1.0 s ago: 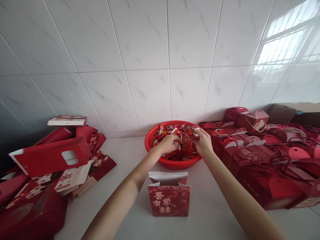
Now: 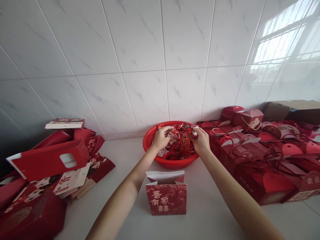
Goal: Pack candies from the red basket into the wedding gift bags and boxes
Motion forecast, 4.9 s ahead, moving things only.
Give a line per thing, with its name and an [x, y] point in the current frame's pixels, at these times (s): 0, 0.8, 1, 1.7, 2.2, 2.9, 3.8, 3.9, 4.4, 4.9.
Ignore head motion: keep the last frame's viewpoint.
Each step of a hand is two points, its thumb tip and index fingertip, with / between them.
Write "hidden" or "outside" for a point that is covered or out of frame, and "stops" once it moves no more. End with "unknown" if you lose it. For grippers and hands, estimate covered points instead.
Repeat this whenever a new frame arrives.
handful of dark red wrapped candies: [194, 133] [185, 131] [187, 124] [195, 119] [202, 118] [203, 117] [204, 118] [203, 118] [205, 116] [194, 124]
red and white wrapped candy: hidden hidden hidden hidden hidden hidden hidden hidden [183, 132] [160, 142]
left hand: [168, 137]/[175, 129] [157, 135]/[158, 129] [152, 138]/[156, 133] [179, 151]/[184, 151] [186, 155]/[192, 150] [188, 132]/[187, 129] [186, 149]/[190, 149] [186, 150]/[190, 150] [186, 132]/[186, 131] [155, 143]/[150, 146]
right hand: [192, 128]/[194, 129] [182, 128]/[185, 128] [186, 125]/[189, 126] [197, 119]/[198, 120] [203, 118]/[204, 119] [204, 118]/[206, 120] [204, 118]/[206, 120] [204, 118]/[206, 121] [205, 117]/[207, 119] [192, 124]/[196, 125]

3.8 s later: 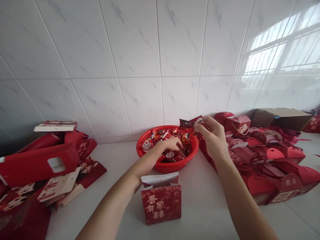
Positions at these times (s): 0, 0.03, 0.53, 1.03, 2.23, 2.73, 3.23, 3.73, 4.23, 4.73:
handful of dark red wrapped candies: [194, 123] [193, 123] [195, 122] [184, 129] [173, 163] [168, 169] [170, 169] [167, 166] [158, 188] hidden
red and white wrapped candy: hidden hidden [176, 136] [152, 146] [151, 172] [152, 171] [158, 172] hidden hidden hidden
left hand: [179, 153]/[183, 154] [179, 154]/[183, 154] [179, 137]/[180, 135] [147, 147]/[143, 150] [144, 175]/[158, 168] [148, 175]/[160, 164] [152, 174]/[162, 177] [155, 191]/[163, 171] [154, 192]/[165, 172] [155, 190]/[162, 168]
right hand: [194, 123]/[196, 126] [194, 124]/[196, 126] [195, 123]/[197, 125] [182, 129]/[186, 130] [170, 163]/[168, 168] [165, 172]/[162, 179] [169, 172]/[165, 179] [164, 167]/[165, 175] [158, 173]/[155, 179] [164, 173]/[164, 158]

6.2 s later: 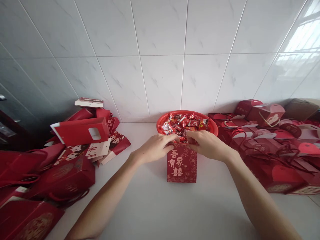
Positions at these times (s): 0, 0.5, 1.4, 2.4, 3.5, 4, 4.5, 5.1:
dark red gift bag with gold characters: [182, 163] [182, 163] [182, 163] [249, 118] hidden hidden hidden hidden
cream and red cartoon couple gift bag: [116, 145] [116, 145] [116, 145] [116, 145] [116, 145] [116, 145] [121, 149] [127, 153]
left hand: [174, 146]/[181, 143] [174, 147]/[178, 147] [173, 145]/[171, 150] [174, 132]/[174, 129] [174, 137]/[175, 140] [165, 133]/[167, 133] unknown
right hand: [189, 143]/[192, 145] [190, 142]/[194, 146] [191, 145]/[192, 147] [279, 112]/[277, 109] unknown

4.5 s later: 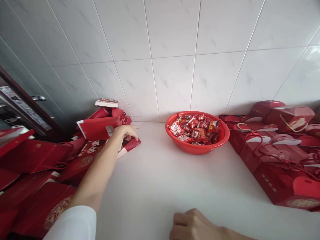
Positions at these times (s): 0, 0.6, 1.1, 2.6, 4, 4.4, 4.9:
cream and red cartoon couple gift bag: [133, 146] [138, 150] [162, 159] [184, 171] stops
right hand: outside [179, 209]/[171, 205] [175, 171]/[171, 160] [195, 132]/[201, 142] [201, 134]/[195, 130] [195, 129]/[200, 134] [192, 129]/[198, 127]

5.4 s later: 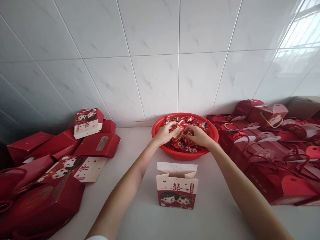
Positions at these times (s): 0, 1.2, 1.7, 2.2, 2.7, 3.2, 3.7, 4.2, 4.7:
handful of red wrapped candies: hidden hidden [188, 142] [187, 143] [190, 136] [205, 124] [206, 123] [206, 121] [208, 125]
right hand: [184, 137]/[185, 136] [184, 152]/[178, 157] [183, 151]/[185, 150] [183, 152]/[182, 152] [184, 143]/[181, 141] [199, 118]/[202, 118] [202, 117]/[204, 117] [202, 118]/[206, 118] [205, 118]/[209, 119]

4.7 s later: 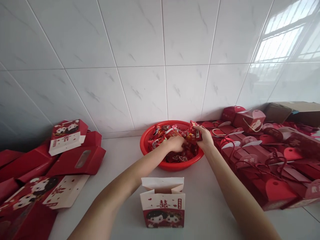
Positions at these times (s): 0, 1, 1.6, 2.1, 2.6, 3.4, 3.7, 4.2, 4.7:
handful of red wrapped candies: [196, 133] [196, 132] [196, 132] [195, 133] [195, 132] [195, 132] [195, 133] [195, 134] [184, 137]
left hand: [179, 150]/[185, 150] [180, 158]/[187, 159] [183, 148]/[186, 147] [180, 146]/[182, 143] [171, 158]/[178, 156] [177, 156]/[176, 153] [176, 158]/[179, 155] [175, 138]/[178, 133] [171, 133]/[169, 129]
right hand: [193, 126]/[197, 127] [194, 121]/[196, 126] [193, 122]/[197, 125] [193, 124]/[196, 125] [193, 124]/[195, 126] [192, 124]/[194, 126] [192, 124]/[194, 126] [190, 125]/[193, 127] [178, 134]/[182, 133]

